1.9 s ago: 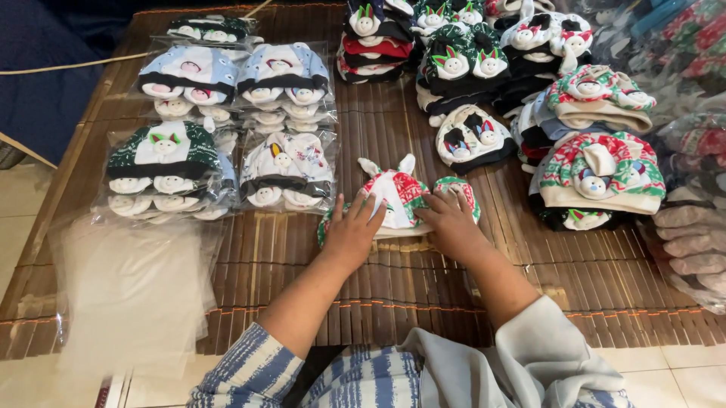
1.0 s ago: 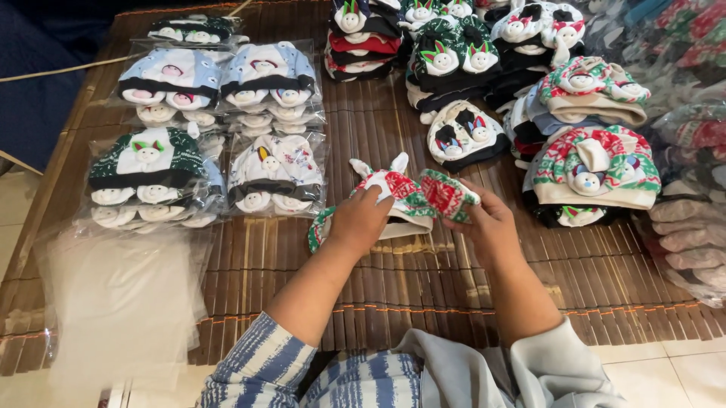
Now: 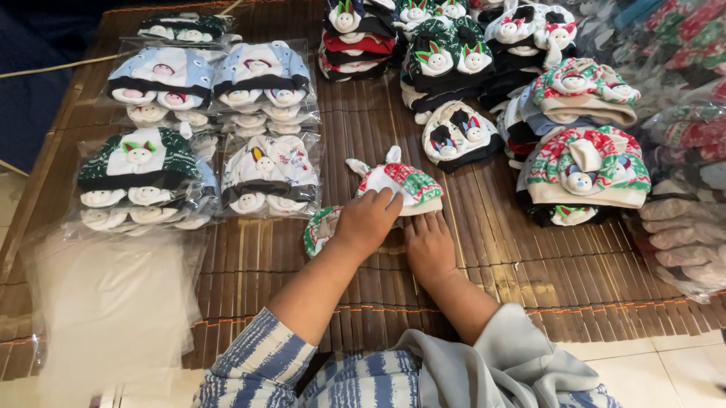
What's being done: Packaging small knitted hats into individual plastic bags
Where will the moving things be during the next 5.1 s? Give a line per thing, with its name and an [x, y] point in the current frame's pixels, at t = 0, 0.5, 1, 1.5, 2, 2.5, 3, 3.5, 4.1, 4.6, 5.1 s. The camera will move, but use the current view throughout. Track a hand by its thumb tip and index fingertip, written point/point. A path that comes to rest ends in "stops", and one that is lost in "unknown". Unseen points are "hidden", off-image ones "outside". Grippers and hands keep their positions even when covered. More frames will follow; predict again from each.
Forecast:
red and green knitted bootie: [323, 231] [323, 231] [333, 241] [327, 250] [327, 256] [368, 252] [448, 215] [390, 218] [382, 229] [373, 226] [379, 227]
left hand: [392, 200]/[400, 193] [389, 217]/[396, 201] [342, 220]/[334, 207] [334, 230]/[327, 213] [331, 244]/[325, 228] [379, 226]/[369, 211] [377, 235]/[377, 214] [362, 212]/[367, 198] [370, 212]/[369, 209] [366, 215]/[369, 215] [368, 221]/[372, 219]
right hand: [409, 228]/[407, 214] [417, 237]/[411, 227] [414, 240]/[413, 235] [395, 250]/[389, 239] [388, 255]/[386, 247] [384, 262]/[367, 245] [463, 215]/[462, 205] [386, 242]/[373, 217] [390, 237]/[381, 217] [388, 220]/[384, 208] [384, 236]/[380, 223]

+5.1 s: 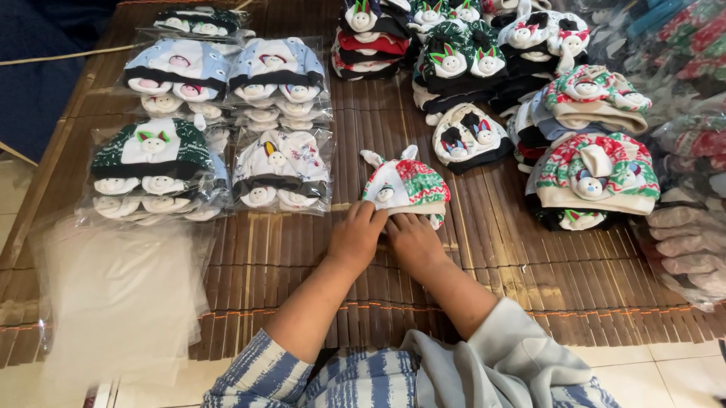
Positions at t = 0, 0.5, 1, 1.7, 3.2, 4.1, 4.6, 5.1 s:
red and green knitted bootie: [433, 220] [423, 223] [423, 222] [422, 217] [409, 220] [413, 228] stops
red and green knitted bootie: [393, 222] [398, 227] [396, 225] [392, 224] [374, 216] [384, 231] [390, 228] [390, 228]
left hand: [376, 218]/[381, 217] [382, 222]/[395, 218] [398, 219]/[400, 220] [389, 223]/[383, 229] [360, 221]/[360, 203] [367, 229]/[378, 220] [397, 193]/[389, 167] [394, 198]/[387, 173]
right hand: [392, 234]/[388, 221] [427, 234]/[426, 225] [425, 230]/[420, 224] [435, 227]/[430, 219] [423, 214]/[419, 211] [435, 220]/[431, 206] [400, 189]/[402, 168] [399, 192]/[403, 174]

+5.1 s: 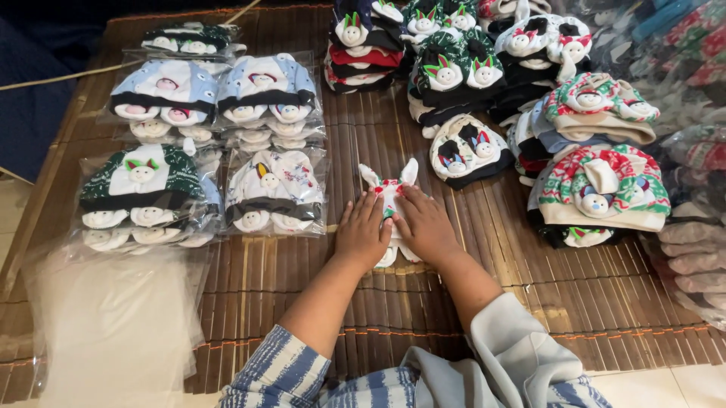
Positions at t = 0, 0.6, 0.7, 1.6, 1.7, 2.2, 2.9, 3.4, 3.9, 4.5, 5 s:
red, green and white knitted hat with ears: [389, 206] [394, 217] [394, 220] [386, 220] [387, 222] [389, 225] [390, 228] [416, 219] [463, 210] [474, 225] [495, 233]
clear plastic bag: [117, 326] [117, 326] [117, 326] [117, 326] [117, 326] [117, 326] [104, 347] [314, 309] [388, 294] [367, 246] [398, 261]
left hand: [389, 222]/[381, 196] [376, 229]/[349, 226] [378, 229]/[353, 230] [390, 237]/[374, 219] [389, 231]/[378, 223] [236, 261]/[216, 254] [164, 335]/[154, 328] [332, 336]/[342, 309] [397, 322]/[417, 318] [395, 291]/[373, 267] [441, 316]/[439, 284]
right hand: [393, 217]/[397, 197] [409, 238]/[434, 226] [410, 237]/[434, 218] [399, 241]/[405, 210] [396, 236]/[408, 209] [389, 246]/[400, 217] [392, 248]/[401, 220] [426, 231]/[436, 209] [471, 222]/[482, 199] [481, 235]/[489, 210] [507, 247]/[511, 218]

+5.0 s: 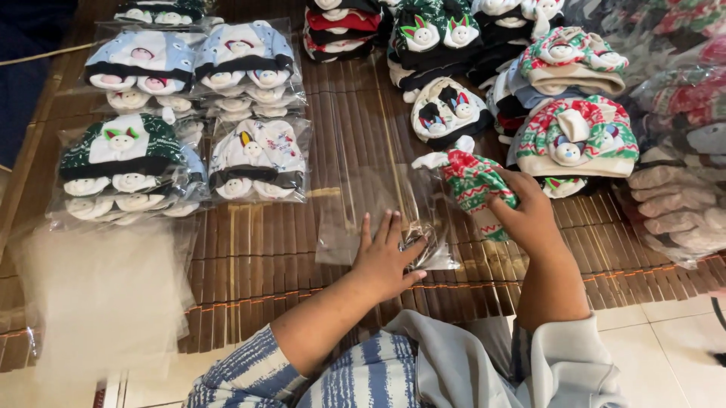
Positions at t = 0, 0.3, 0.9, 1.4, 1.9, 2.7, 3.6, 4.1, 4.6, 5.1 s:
red, green and white knitted hat with ears: [478, 188] [478, 194] [459, 206] [437, 253] [443, 224] [425, 223] [394, 206] [388, 200] [388, 196] [387, 187]
clear plastic bag: [383, 221] [375, 201] [357, 178] [357, 175] [358, 176] [356, 176] [363, 181] [366, 181] [373, 182] [380, 180]
left hand: [427, 271]/[425, 242] [405, 240]/[382, 223] [375, 221]/[376, 213] [379, 231]/[376, 205] [381, 227]/[384, 199] [380, 219]/[384, 210] [397, 221]/[399, 211] [410, 232]/[410, 221] [403, 213]/[405, 192] [416, 235]/[424, 211]
right hand: [489, 201]/[493, 172] [489, 209]/[494, 179] [476, 229]/[470, 195] [469, 261]/[447, 232] [457, 238]/[451, 205] [432, 249]/[432, 216] [403, 239]/[418, 213] [396, 239]/[415, 209] [407, 238]/[407, 218] [414, 234]/[411, 226]

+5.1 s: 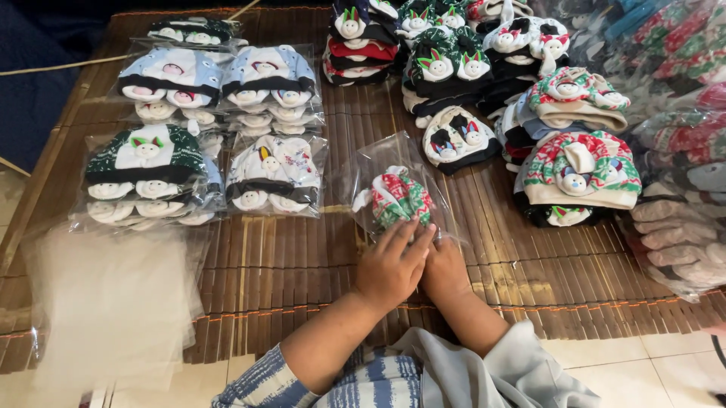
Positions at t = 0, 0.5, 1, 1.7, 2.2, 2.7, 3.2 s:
red and green knitted bootie: hidden hidden hidden hidden [392, 241] [382, 238] [376, 234]
clear plastic bag: [397, 193] [401, 208] [397, 212] [399, 213] [405, 224] [396, 226] [397, 224]
left hand: [428, 248]/[437, 225] [426, 253]/[433, 229] [433, 261]/[440, 240] [423, 264]/[417, 224] [391, 222]/[381, 189] [347, 221]/[331, 205] [349, 235]/[338, 215]
right hand: [422, 248]/[420, 240] [410, 239]/[404, 212] [384, 240]/[381, 212] [395, 257]/[378, 228] [463, 294]/[462, 299] [451, 221]/[451, 226] [446, 227]/[445, 225]

